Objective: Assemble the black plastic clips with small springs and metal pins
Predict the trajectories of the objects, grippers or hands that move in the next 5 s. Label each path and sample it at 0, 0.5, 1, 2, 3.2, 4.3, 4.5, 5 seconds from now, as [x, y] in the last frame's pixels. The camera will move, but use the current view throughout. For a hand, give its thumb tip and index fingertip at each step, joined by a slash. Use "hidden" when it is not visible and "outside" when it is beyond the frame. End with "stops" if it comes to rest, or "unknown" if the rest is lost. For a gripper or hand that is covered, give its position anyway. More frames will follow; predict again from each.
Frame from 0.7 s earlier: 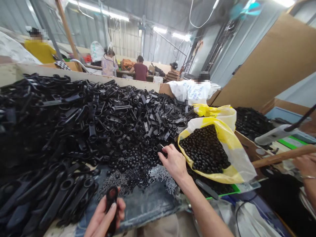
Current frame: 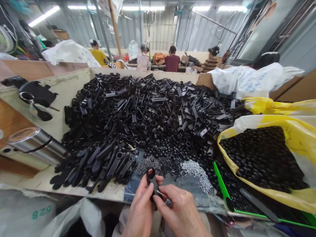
black plastic clip with ring end: [153, 184] [152, 183] [163, 190] [164, 193] [166, 186] [102, 150] [102, 149] hidden
thin metal pin tool: [161, 194] [164, 193] hidden hidden hidden [136, 129] [132, 135] [143, 131]
left hand: [151, 182]/[152, 172] [157, 182]/[158, 179] [163, 197]/[167, 197] [158, 209]/[158, 187] [162, 190]/[165, 191] [109, 159]/[109, 149] [107, 160]/[108, 149] [104, 165]/[107, 155]
right hand: [159, 194]/[156, 197] [160, 192]/[162, 201] [161, 188]/[163, 190] [162, 196]/[156, 194] [166, 190]/[162, 179] [133, 134]/[133, 138] [133, 137]/[135, 140] [144, 137]/[141, 140]

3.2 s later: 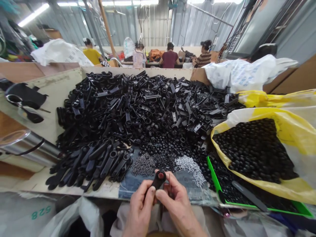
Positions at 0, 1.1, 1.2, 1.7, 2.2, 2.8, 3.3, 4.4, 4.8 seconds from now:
black plastic clip with ring end: [158, 182] [95, 150] [94, 148] hidden hidden hidden hidden hidden hidden
black plastic clip with ring end: hidden hidden hidden hidden [143, 182] [138, 184] [151, 191] [158, 197] [154, 196]
thin metal pin tool: hidden [129, 127] [126, 134] [137, 129] [145, 136] [155, 144] hidden hidden hidden
left hand: [153, 186]/[158, 187] [101, 158]/[101, 148] [100, 159]/[100, 148] [96, 165]/[98, 154] [136, 168]/[142, 168] [141, 172]/[148, 170] [154, 186]/[160, 179] [158, 192]/[165, 200] [156, 199]/[158, 183]
right hand: [157, 186]/[155, 176] [126, 133]/[126, 136] [127, 135]/[129, 139] [138, 135]/[135, 138] [145, 187]/[148, 194] [152, 146]/[150, 146] [159, 186]/[152, 175] [162, 202]/[157, 184] [158, 186]/[154, 180]

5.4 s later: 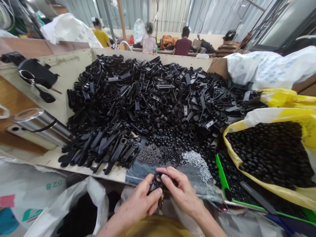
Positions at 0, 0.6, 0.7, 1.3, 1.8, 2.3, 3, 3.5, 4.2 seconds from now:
black plastic clip with ring end: [155, 184] [156, 185] [156, 184] [154, 169] [155, 169] [145, 172] [146, 173] [150, 175] [155, 180]
thin metal pin tool: hidden hidden hidden [179, 170] [166, 162] [178, 170] [172, 178] [174, 180] [177, 181]
left hand: [163, 187]/[157, 176] [161, 187]/[154, 177] [160, 187]/[154, 178] [152, 169]/[154, 170] [152, 171]/[155, 171] [152, 170]/[148, 181] [156, 170]/[155, 177] [162, 176]/[158, 180] [165, 178]/[162, 177]
right hand: [162, 175]/[155, 172] [162, 181]/[155, 173] [161, 182]/[155, 173] [176, 168]/[172, 171] [167, 161]/[165, 165] [173, 166]/[169, 168] [164, 174]/[161, 176] [163, 177]/[162, 181] [169, 177]/[165, 175]

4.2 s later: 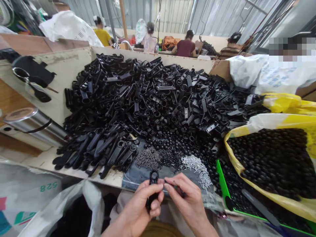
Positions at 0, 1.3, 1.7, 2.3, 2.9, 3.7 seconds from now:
black plastic clip with ring end: [153, 187] [155, 179] [155, 180] stops
thin metal pin tool: [176, 188] [165, 189] [166, 189] [157, 193] [163, 183] [157, 184]
right hand: [167, 184]/[164, 181] [160, 184]/[157, 188] [157, 183]/[157, 187] [162, 190]/[153, 184] [168, 188]/[159, 184] [163, 189]/[155, 194]

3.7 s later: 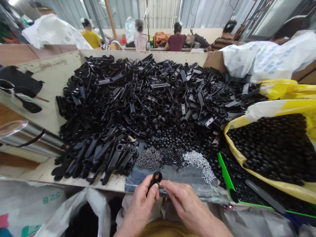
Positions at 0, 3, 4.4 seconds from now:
thin metal pin tool: [160, 184] [206, 140] [168, 198]
right hand: [166, 189]/[159, 195] [203, 145]/[198, 145] [168, 191]/[162, 186]

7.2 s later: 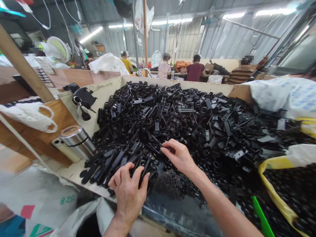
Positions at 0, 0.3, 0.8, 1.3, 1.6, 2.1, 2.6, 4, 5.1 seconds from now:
black plastic clip with ring end: hidden hidden [183, 231] [174, 223] [178, 223] [179, 232] outside [182, 230] [182, 231]
thin metal pin tool: [163, 145] hidden hidden hidden hidden [203, 211] hidden hidden hidden
small black plastic clip lever: hidden hidden hidden [197, 170] [198, 216] [206, 218] [193, 225] hidden hidden
left hand: [144, 171]/[142, 168] [164, 204]/[169, 190] [196, 215]/[195, 220] [183, 205]/[184, 207] [180, 201]/[186, 206] [179, 210]/[189, 214] [185, 228]/[192, 220] [188, 236]/[187, 215] outside/[176, 219]
right hand: [162, 149]/[162, 150] [202, 203]/[206, 212] [208, 173]/[205, 176] [187, 170]/[187, 172] [198, 208]/[200, 216] [203, 217]/[196, 206] [191, 232]/[195, 227] [192, 221]/[183, 210] [190, 233]/[180, 215]

